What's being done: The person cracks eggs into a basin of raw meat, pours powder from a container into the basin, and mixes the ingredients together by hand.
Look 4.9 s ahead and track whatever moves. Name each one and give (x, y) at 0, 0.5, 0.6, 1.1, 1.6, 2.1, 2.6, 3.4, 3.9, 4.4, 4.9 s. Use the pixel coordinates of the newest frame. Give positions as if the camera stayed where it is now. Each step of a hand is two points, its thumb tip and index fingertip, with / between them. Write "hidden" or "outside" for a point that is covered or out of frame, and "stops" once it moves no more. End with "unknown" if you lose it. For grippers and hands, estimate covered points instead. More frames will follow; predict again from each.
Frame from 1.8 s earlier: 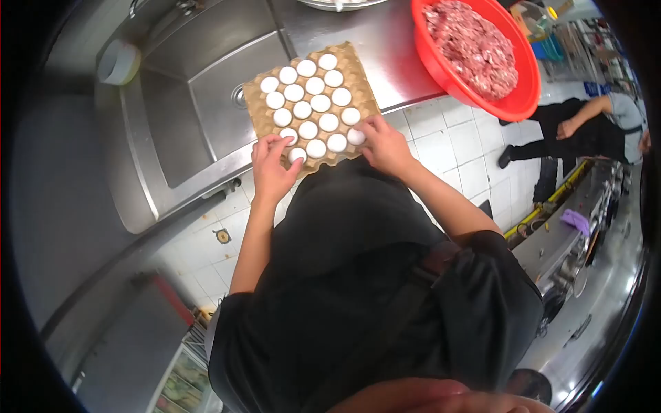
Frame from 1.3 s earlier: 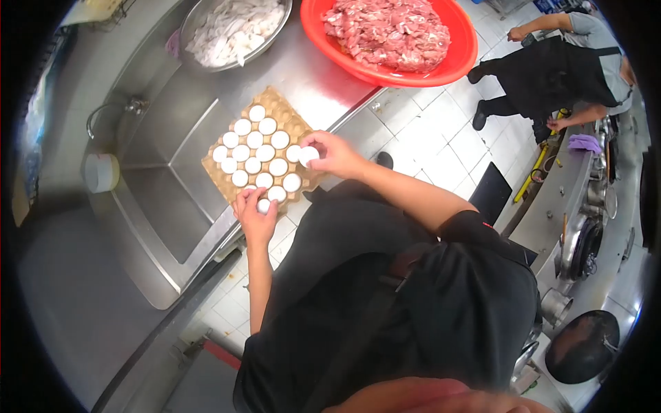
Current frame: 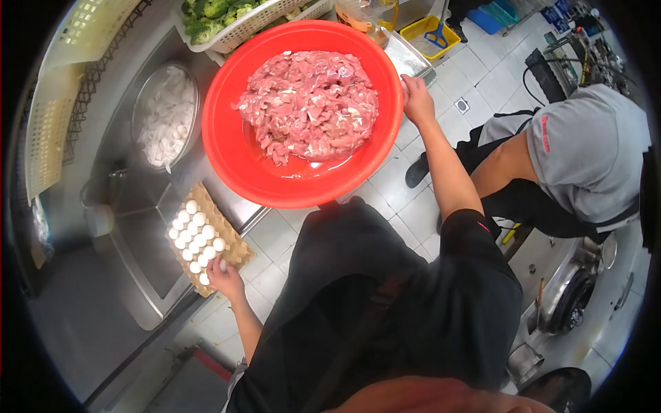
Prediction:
white egg: (397, 76) (360, 59) (341, 59) (295, 57) (271, 60) (504, 12) hidden hidden hidden hidden hidden
white egg: (222, 264) (221, 266) (221, 266) (221, 265) (219, 264) (193, 263) (404, 71) (425, 67) (304, 61) (271, 69) (488, 17)
white egg: (210, 273) (210, 273) (210, 273) (210, 273) (210, 273) (210, 273) (210, 273) (210, 273) (210, 273) (209, 272) (192, 247)
left hand: (228, 265)/(219, 257) (225, 264)/(219, 260) (225, 264)/(219, 259) (223, 263)/(217, 260) (221, 262)/(214, 258) (182, 254)/(178, 253) (410, 66)/(398, 53) (196, 197)/(194, 195) (198, 286)/(196, 286) (215, 271)/(202, 276) (201, 238)/(190, 251)
right hand: (405, 89)/(405, 75) (335, 67)/(338, 54) (314, 68)/(318, 55) (271, 75)/(274, 59) (247, 80)/(245, 60) (489, 1)/outside (410, 88)/(403, 56) (417, 71)/(424, 60) (300, 63)/(295, 51) (271, 81)/(267, 61) (475, 10)/(489, 11)

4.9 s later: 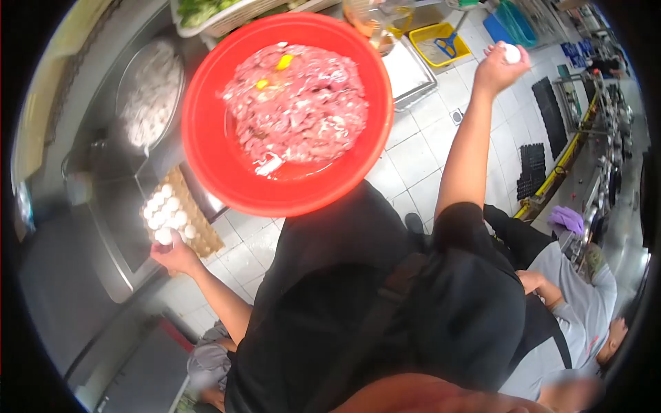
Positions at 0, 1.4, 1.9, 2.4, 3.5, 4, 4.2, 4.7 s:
white egg: (164, 236) (350, 56) (292, 63) (283, 58) hidden hidden hidden hidden
white egg: (173, 262) (173, 262) (172, 262) (163, 265) (430, 73) (425, 70) (347, 65) (289, 65)
left hand: (173, 229)/(162, 240) (168, 275)/(167, 276) (173, 262)/(167, 264) (169, 263)/(160, 268) (371, 60)/(346, 39) (162, 234)/(158, 228) (167, 253)/(163, 249) (179, 260)/(176, 257)
right hand: (498, 41)/(513, 46) (330, 63)/(335, 50) (270, 77)/(275, 57) (260, 73)/(273, 51) (422, 75)/(428, 56) (408, 68)/(414, 54) (329, 70)/(333, 60) (277, 74)/(281, 59)

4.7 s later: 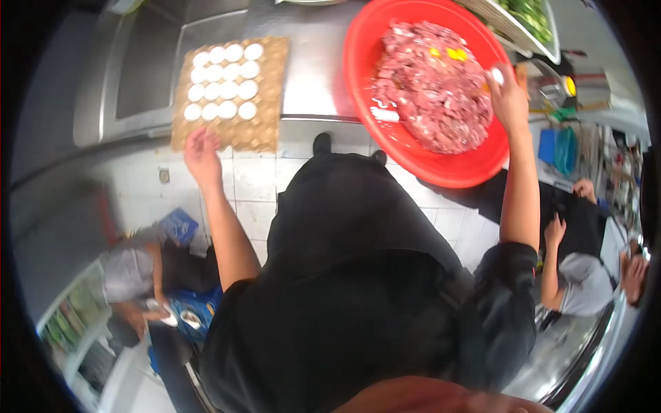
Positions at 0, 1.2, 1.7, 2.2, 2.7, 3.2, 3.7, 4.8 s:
white egg: (247, 110) hidden (522, 177) (522, 182) (521, 182) hidden hidden hidden
left hand: (210, 134)/(206, 128) (324, 77)/(302, 71) (529, 190)/(522, 171) (465, 93)/(462, 86) (465, 86)/(463, 80) (311, 149)/(309, 150) (447, 73)/(448, 67) (328, 70)/(324, 74)
right hand: (490, 74)/(497, 68) (543, 139)/(544, 141) (520, 194)/(530, 167) (517, 183)/(525, 171) (516, 181)/(524, 171) (492, 143)/(501, 135) (492, 141)/(503, 134) (497, 140)/(505, 135)

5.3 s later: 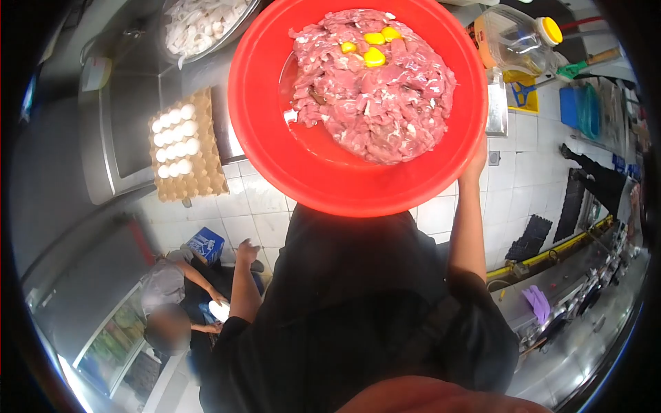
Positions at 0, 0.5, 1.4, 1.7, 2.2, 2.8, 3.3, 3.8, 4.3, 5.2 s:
white egg: hidden (482, 143) (446, 37) (414, 26) hidden hidden hidden hidden hidden hidden
white egg: (184, 166) (184, 166) (184, 166) (184, 166) (184, 166) (184, 166) (221, 165) (405, 170) (471, 136) (404, 56)
white egg: (174, 169) (174, 169) (174, 169) (174, 169) (174, 169) (174, 169) (172, 173) (151, 190) (185, 175) (171, 203)
left hand: (250, 242)/(251, 238) (260, 197)/(255, 201) (230, 206)/(227, 212) (219, 198)/(215, 202) (217, 197)/(221, 199) (177, 185)/(165, 168) (173, 184)/(166, 176) (142, 195)/(142, 183) (176, 169)/(176, 162) (158, 203)/(159, 201)
right hand: (462, 131)/(470, 121) (476, 139)/(488, 130) (434, 51)/(443, 14) (401, 33)/outside (537, 108)/(548, 105) (247, 225)/(232, 200) (180, 181)/(175, 169) (360, 203)/(416, 192) (474, 141)/(488, 133) (381, 61)/(392, 48)

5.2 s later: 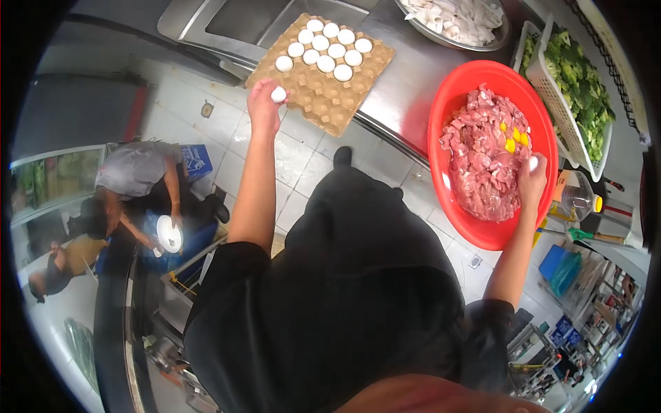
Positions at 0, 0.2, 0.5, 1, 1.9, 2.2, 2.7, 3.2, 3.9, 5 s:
white egg: (533, 163) (532, 157) (544, 149) (593, 273) hidden hidden hidden hidden hidden hidden
white egg: (279, 94) (276, 75) (284, 61) (280, 67) (527, 255) (523, 238) (540, 157) (570, 177) hidden hidden
white egg: (284, 64) (284, 64) (284, 64) (287, 65) (516, 246) (481, 212) (386, 164) (402, 151) (563, 221) (553, 258)
left hand: (273, 81)/(274, 80) (274, 62)/(275, 62) (291, 65)/(276, 60) (290, 71)/(278, 68) (525, 262)/(528, 251) (499, 224)/(498, 218) (411, 159)/(407, 156) (428, 143)/(424, 141) (566, 236)/(572, 216) (465, 56)/(460, 39)
right hand: (527, 157)/(534, 155) (525, 149)/(533, 149) (541, 141)/(551, 139) (594, 258)/(597, 272) (526, 256)/(537, 252) (522, 236)/(532, 236) (538, 161)/(546, 155) (570, 174)/(578, 173) (549, 263)/(549, 260) (511, 226)/(515, 225)

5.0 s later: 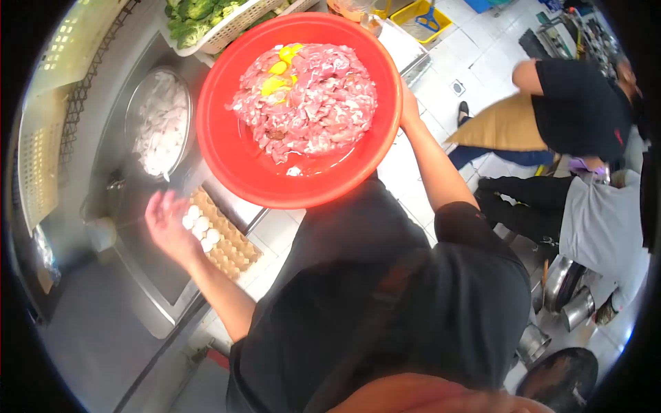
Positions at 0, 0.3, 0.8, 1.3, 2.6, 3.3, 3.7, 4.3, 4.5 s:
cardboard egg tray: (219, 236) (219, 236) (219, 236) (219, 236) (219, 236) (207, 249) (205, 253) (169, 301) (168, 303)
white egg: (417, 49) (431, 50) (285, 74) (237, 39) hidden hidden hidden hidden hidden
left hand: (168, 198)/(159, 193) (157, 263)/(152, 258) (179, 275)/(175, 270) (190, 276)/(183, 272) (213, 266)/(208, 263) (200, 272)/(195, 273) (200, 287)/(194, 281) (189, 327)/(187, 325) (189, 322)/(189, 323)
right hand: (384, 86)/(388, 76) (410, 50)/(422, 38) (278, 87)/(283, 67) (234, 55)/(238, 27) (446, 39)/(447, 47) (241, 250)/(248, 244) (242, 251)/(236, 241) (169, 274)/(166, 272) (155, 273)/(155, 272)

